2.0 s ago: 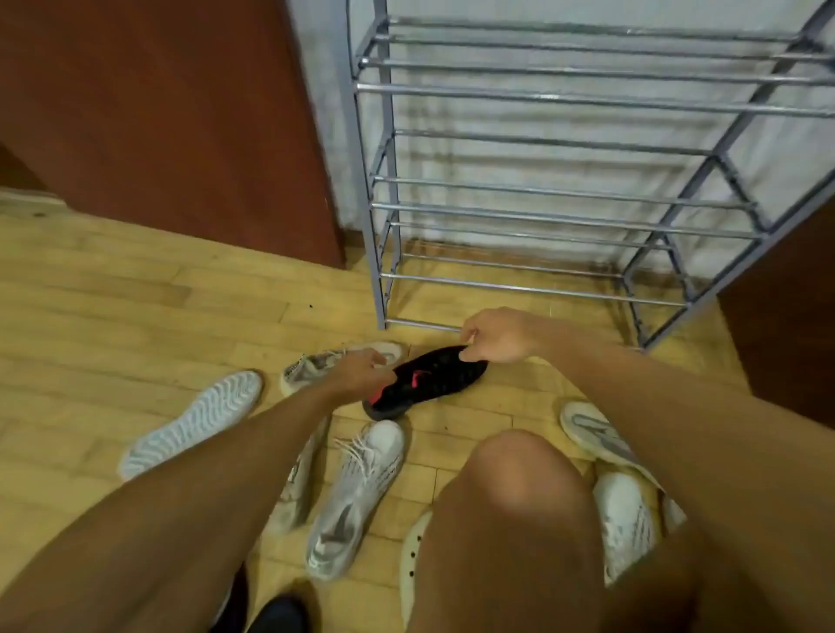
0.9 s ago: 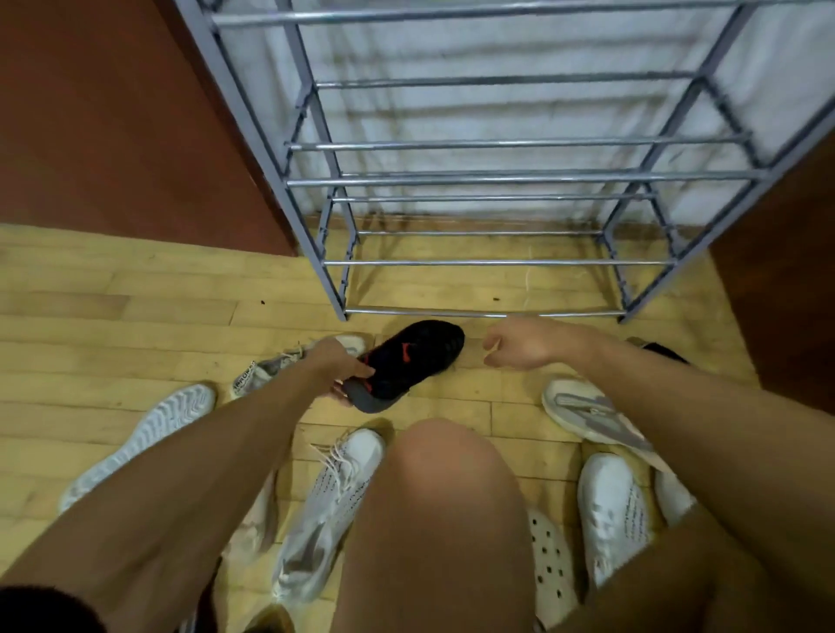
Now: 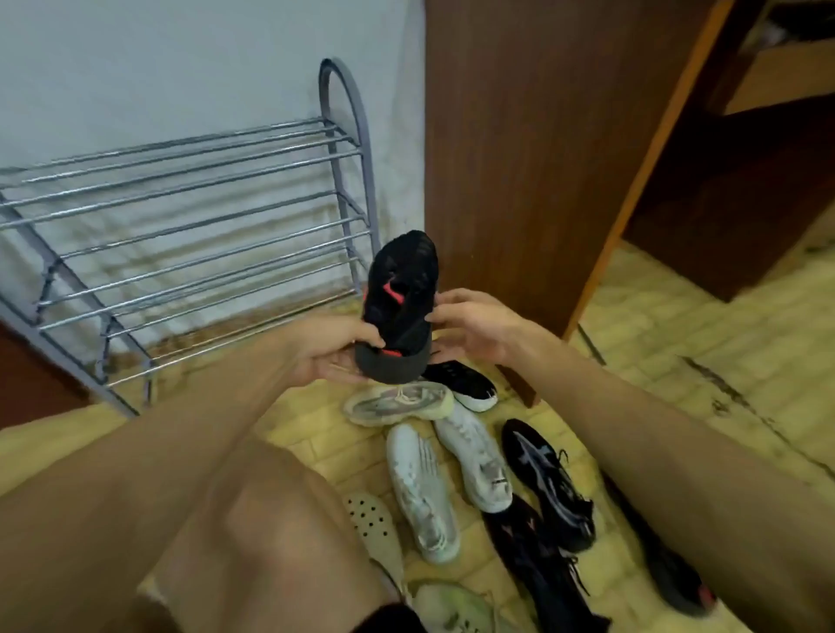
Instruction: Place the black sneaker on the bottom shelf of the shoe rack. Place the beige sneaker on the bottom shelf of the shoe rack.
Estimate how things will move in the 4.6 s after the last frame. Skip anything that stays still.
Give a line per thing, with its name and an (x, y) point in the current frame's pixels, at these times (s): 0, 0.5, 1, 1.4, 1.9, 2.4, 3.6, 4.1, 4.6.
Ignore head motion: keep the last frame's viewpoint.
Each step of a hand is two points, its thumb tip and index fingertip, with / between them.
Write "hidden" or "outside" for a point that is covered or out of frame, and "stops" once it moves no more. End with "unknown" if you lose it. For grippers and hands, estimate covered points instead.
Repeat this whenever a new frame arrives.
black sneaker with red accents: (398, 307) (485, 418) (510, 468) (516, 472) (516, 466) (443, 424) (315, 321) (307, 322) (307, 322)
black sneaker with red accents: (663, 555) (663, 555) (653, 512) (656, 530) (639, 556) (506, 454) (346, 310) stops
left hand: (384, 348)/(386, 344) (491, 475)/(483, 457) (500, 530)/(490, 508) (506, 527)/(496, 508) (514, 518)/(499, 500) (446, 467)/(439, 457) (323, 344)/(309, 343) (342, 365)/(340, 366) (378, 403)/(375, 407)
right hand: (424, 322)/(422, 307) (526, 428)/(518, 422) (660, 573)/(705, 574) (650, 590)/(683, 600) (628, 627)/(626, 618) (526, 512)/(524, 501) (364, 334)/(366, 330) (400, 380)/(417, 376) (431, 388)/(425, 382)

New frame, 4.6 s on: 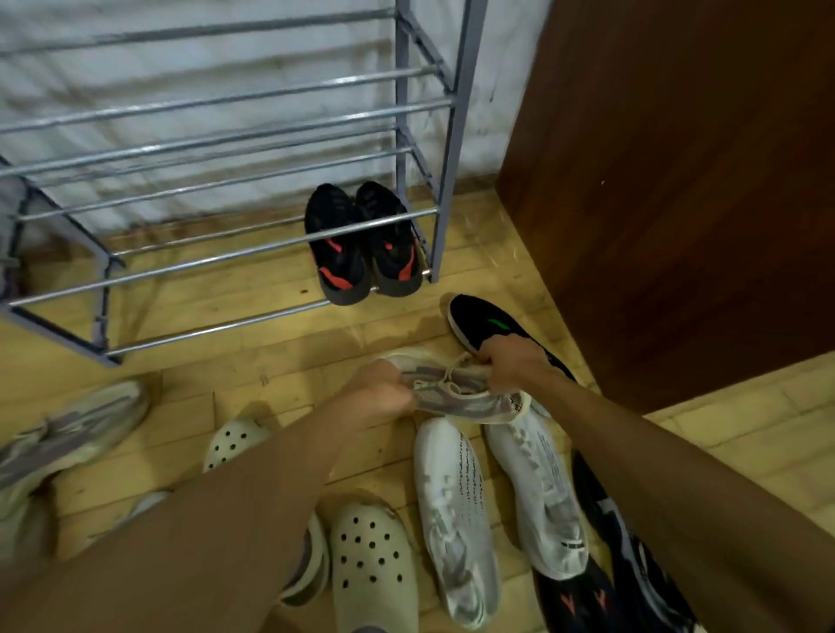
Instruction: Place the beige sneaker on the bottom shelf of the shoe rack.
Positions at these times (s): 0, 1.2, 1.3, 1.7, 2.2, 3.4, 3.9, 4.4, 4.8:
beige sneaker with gray and pink panels: (454, 389) outside outside outside (116, 436) (237, 317) (224, 272) (212, 276) (214, 277)
beige sneaker with gray and pink panels: (72, 433) (72, 433) (72, 433) (72, 433) (69, 447) (172, 324) (155, 282) stops
left hand: (418, 403)/(410, 403) outside outside outside outside (145, 383)/(143, 378) (151, 326)/(149, 324) (112, 329)/(113, 339) outside
right hand: (495, 383)/(486, 368) outside outside outside (81, 476)/(100, 462) (204, 345)/(230, 338) (209, 292)/(227, 291) (194, 299)/(206, 291) outside/(42, 404)

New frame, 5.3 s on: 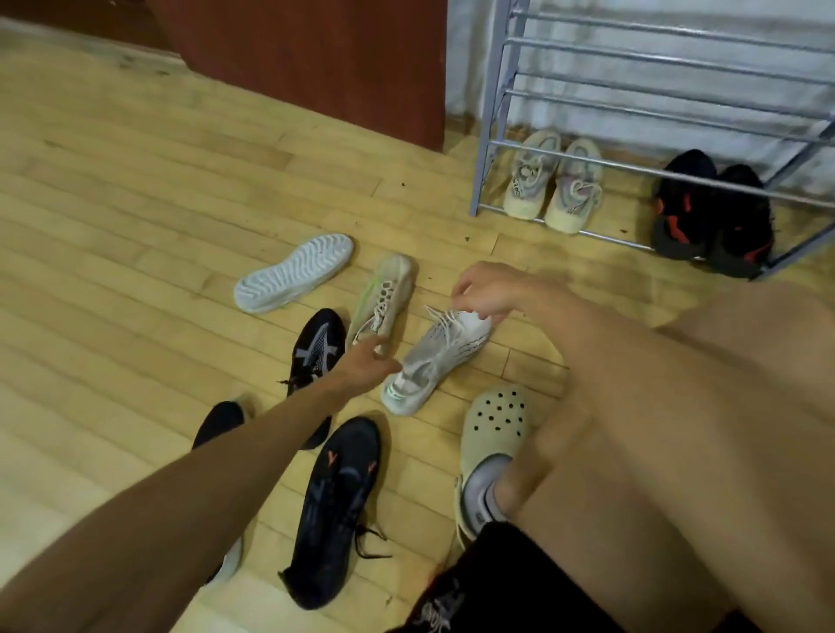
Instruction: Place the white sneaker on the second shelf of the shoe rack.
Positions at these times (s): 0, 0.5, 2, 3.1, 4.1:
white sneaker with green heel tab: (437, 359) (437, 362) outside (830, 382) (734, 376)
white sneaker with green heel tab: hidden hidden hidden (736, 510) (762, 479)
left hand: (401, 366)/(390, 340) (423, 395)/(404, 354) (829, 29)/(804, 34) outside/(800, 431) (743, 428)/(715, 412)
right hand: (447, 303)/(452, 306) (458, 303)/(469, 299) outside (824, 506)/(800, 505) (750, 515)/(757, 526)

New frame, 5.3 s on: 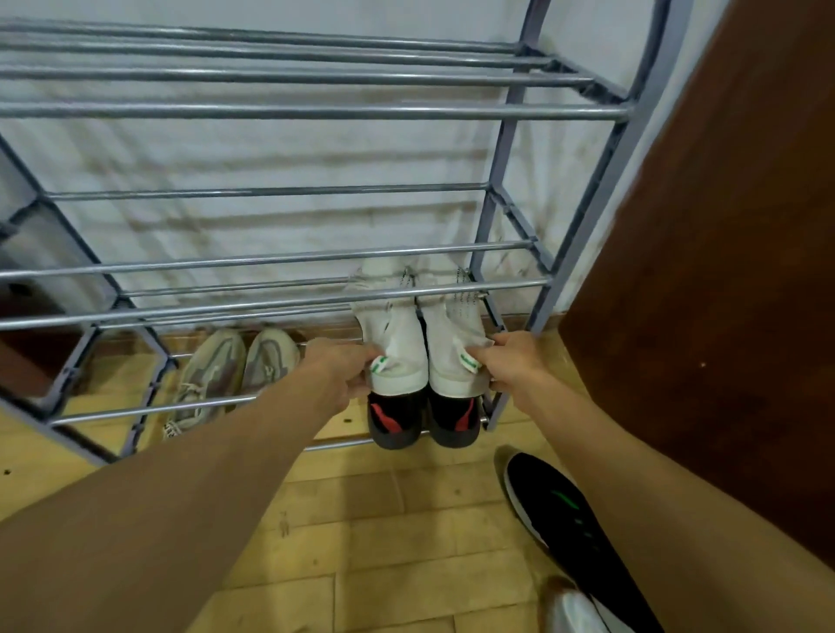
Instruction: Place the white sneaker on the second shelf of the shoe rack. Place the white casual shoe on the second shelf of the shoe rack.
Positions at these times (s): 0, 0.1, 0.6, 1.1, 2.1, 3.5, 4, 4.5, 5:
white casual shoe: (581, 613) (581, 613) (581, 613) (581, 613) (525, 632) outside outside outside outside
left hand: (388, 351)/(380, 354) (385, 348)/(373, 349) (494, 529)/(458, 491) outside outside outside outside outside outside
right hand: (460, 349)/(467, 346) (467, 346)/(473, 342) (598, 512)/(580, 498) outside outside outside outside outside outside

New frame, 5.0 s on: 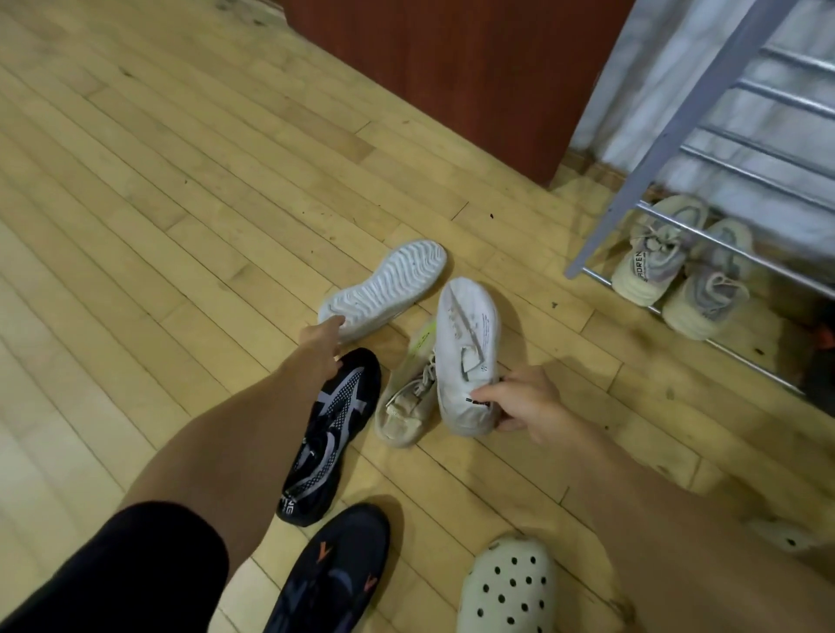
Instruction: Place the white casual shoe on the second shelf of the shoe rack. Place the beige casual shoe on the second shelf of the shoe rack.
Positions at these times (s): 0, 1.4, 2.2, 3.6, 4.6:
white casual shoe: (467, 355) (505, 404) (711, 326) outside outside
white casual shoe: (382, 290) (402, 392) (562, 301) (769, 188) (769, 188)
left hand: (346, 316)/(330, 329) (384, 432)/(393, 444) (537, 367)/(509, 366) (785, 237)/(748, 243) (396, 470)/(370, 436)
right hand: (469, 398)/(482, 390) (513, 454)/(524, 437) (751, 392)/(757, 368) outside (501, 416)/(509, 409)

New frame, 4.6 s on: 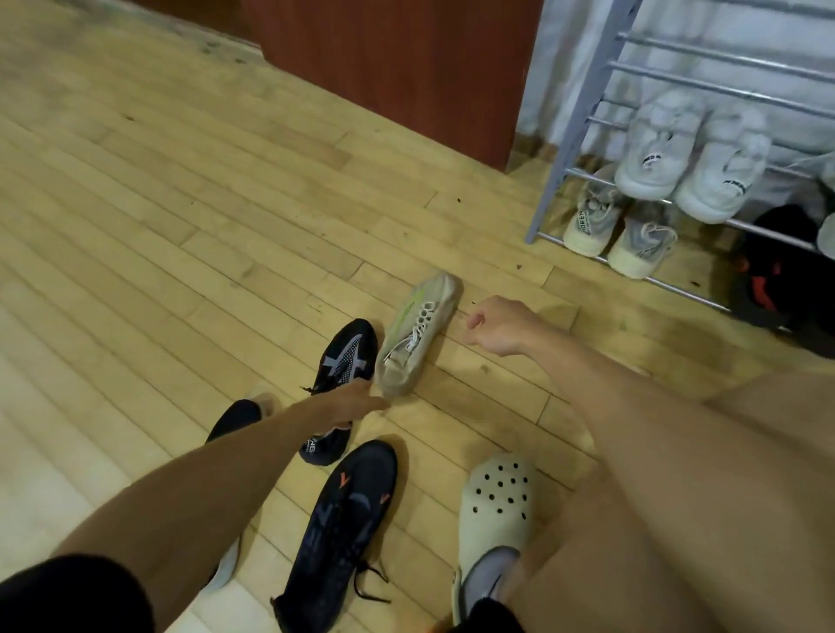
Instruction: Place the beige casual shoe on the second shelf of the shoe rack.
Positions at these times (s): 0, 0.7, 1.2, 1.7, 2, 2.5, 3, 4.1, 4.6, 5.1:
beige casual shoe with lime marking: (416, 334) (423, 326) (593, 104) outside outside outside outside outside outside outside
left hand: (393, 399)/(371, 383) (417, 352)/(406, 362) (553, 174)/(549, 185) outside outside outside outside outside outside outside
right hand: (463, 333)/(472, 333) (478, 325)/(475, 323) (586, 161)/(591, 165) outside outside outside outside outside outside outside

